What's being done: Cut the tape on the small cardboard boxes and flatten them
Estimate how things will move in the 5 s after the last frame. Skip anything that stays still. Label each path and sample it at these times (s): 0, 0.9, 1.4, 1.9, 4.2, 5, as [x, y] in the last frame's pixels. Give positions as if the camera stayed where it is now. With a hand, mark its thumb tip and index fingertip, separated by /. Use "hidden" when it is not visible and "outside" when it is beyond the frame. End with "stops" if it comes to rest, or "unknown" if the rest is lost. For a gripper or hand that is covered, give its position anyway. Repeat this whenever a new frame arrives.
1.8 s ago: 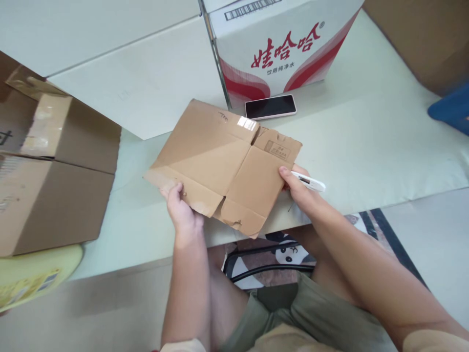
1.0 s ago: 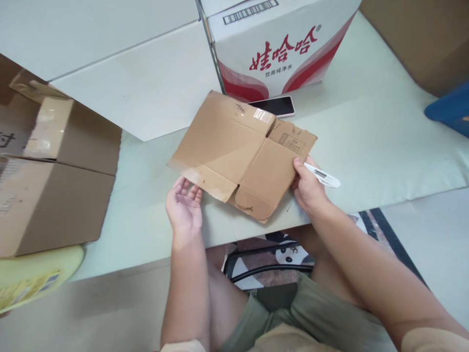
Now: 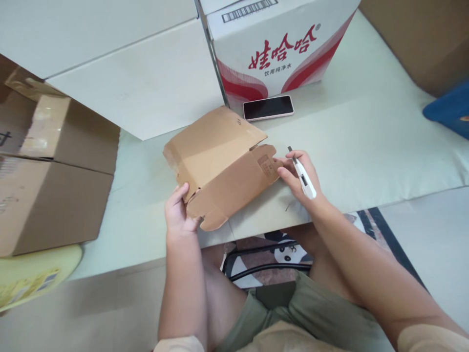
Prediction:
small brown cardboard box with barcode label: [222, 166] [229, 168] [242, 189] [219, 173] [350, 29] [350, 29]
white utility knife: [303, 177] [306, 178] [345, 174] [305, 172] [394, 74] [74, 193]
left hand: [188, 182]/[187, 184] [185, 183]/[192, 180] [183, 170]/[182, 176] [175, 176]/[181, 173] [156, 176]/[178, 193] [125, 211]/[120, 230]
right hand: [276, 168]/[286, 159] [283, 161]/[298, 163] [308, 160]/[318, 161] [290, 160]/[304, 157] [373, 71]/[377, 62] [84, 195]/[46, 200]

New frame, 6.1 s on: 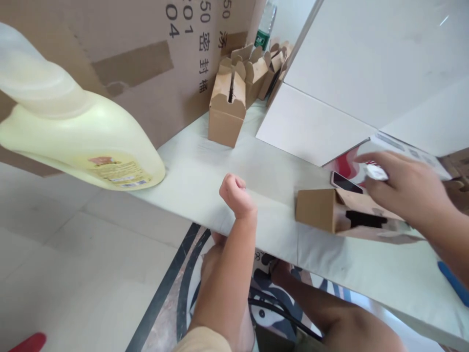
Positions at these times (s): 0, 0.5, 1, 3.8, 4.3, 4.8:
white utility knife: [376, 172] [226, 115] [360, 281] [435, 301] [394, 262] [364, 232]
small brown cardboard box with torn seam: [227, 105] [221, 104] [285, 204] [366, 216] [330, 218] [336, 221]
left hand: [233, 178]/[234, 192] [224, 174]/[224, 187] [241, 164]/[236, 159] unknown
right hand: [359, 177]/[347, 166] [237, 127]/[230, 129] [331, 246]/[322, 251] [371, 289]/[336, 258] [383, 247]/[339, 241] [323, 203]/[325, 199]

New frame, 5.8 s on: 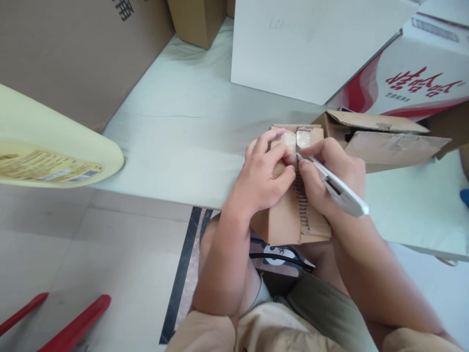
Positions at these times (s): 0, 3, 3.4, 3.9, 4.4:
white utility knife: [337, 188] [354, 287] [399, 302] [411, 304] [408, 296]
small brown cardboard box with torn seam: [293, 188] [318, 222] [322, 215] [325, 232] [346, 229]
left hand: [289, 167]/[291, 168] [303, 289]/[282, 233] [307, 275]/[270, 214] [301, 292]/[281, 237] [309, 286]/[297, 278]
right hand: [301, 161]/[303, 162] [327, 284]/[350, 276] [364, 283]/[392, 289] [378, 279]/[387, 275] [386, 267]/[393, 270]

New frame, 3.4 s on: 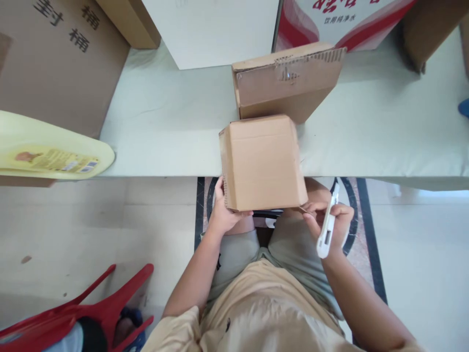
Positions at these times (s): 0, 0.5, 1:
white utility knife: [328, 223] [339, 222] [340, 217]
small brown cardboard box with torn seam: [262, 164] [269, 179] [279, 170]
left hand: [252, 215]/[226, 176] [248, 229]/[240, 193] [242, 218]/[239, 217]
right hand: [299, 213]/[327, 215] [308, 207]/[327, 205] [319, 196]/[333, 200]

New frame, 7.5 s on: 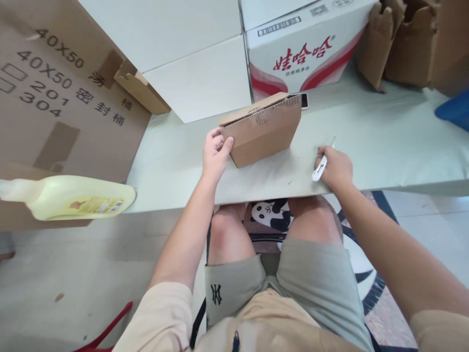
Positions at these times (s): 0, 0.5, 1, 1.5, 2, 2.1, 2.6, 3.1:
white utility knife: [321, 166] [332, 195] [329, 196] [318, 190] [326, 201] [348, 211] [317, 216] [306, 224]
narrow brown cardboard box: [262, 129] [269, 178] [263, 160] [263, 156] [269, 174] [269, 173] [265, 170] [267, 170]
left hand: [232, 138]/[227, 148] [231, 196]/[222, 187] [248, 192]/[237, 160] [246, 179]/[248, 180] [262, 157]/[267, 143] [269, 148]/[272, 136] stops
right hand: [319, 160]/[315, 155] [307, 180]/[318, 173] [306, 180]/[312, 178] [297, 172]/[299, 168] [303, 177]/[308, 178] [317, 180]/[312, 175] [279, 195]/[276, 190] [276, 196]/[276, 200]

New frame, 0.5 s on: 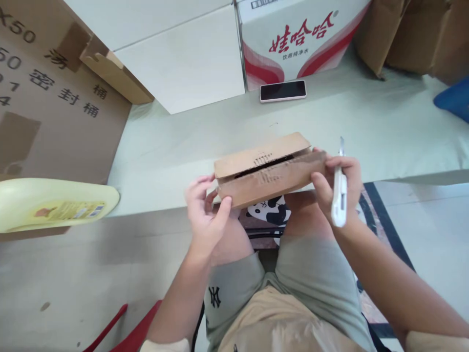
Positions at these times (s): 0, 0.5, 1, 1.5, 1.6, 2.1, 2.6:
white utility knife: [339, 193] [332, 193] [325, 187] [333, 199] [363, 212] [325, 217] [312, 226]
narrow brown cardboard box: [267, 174] [260, 155] [260, 151] [266, 170] [266, 168] [262, 165] [263, 165]
left hand: [227, 197]/[217, 187] [246, 191]/[233, 155] [243, 176]/[245, 177] [261, 152]/[266, 135] [268, 142]/[271, 128] stops
right hand: [312, 176]/[322, 168] [308, 175]/[313, 174] [301, 168]/[302, 163] [307, 174]/[313, 175] [327, 178]/[319, 171] [282, 194]/[277, 189] [278, 195]/[277, 199]

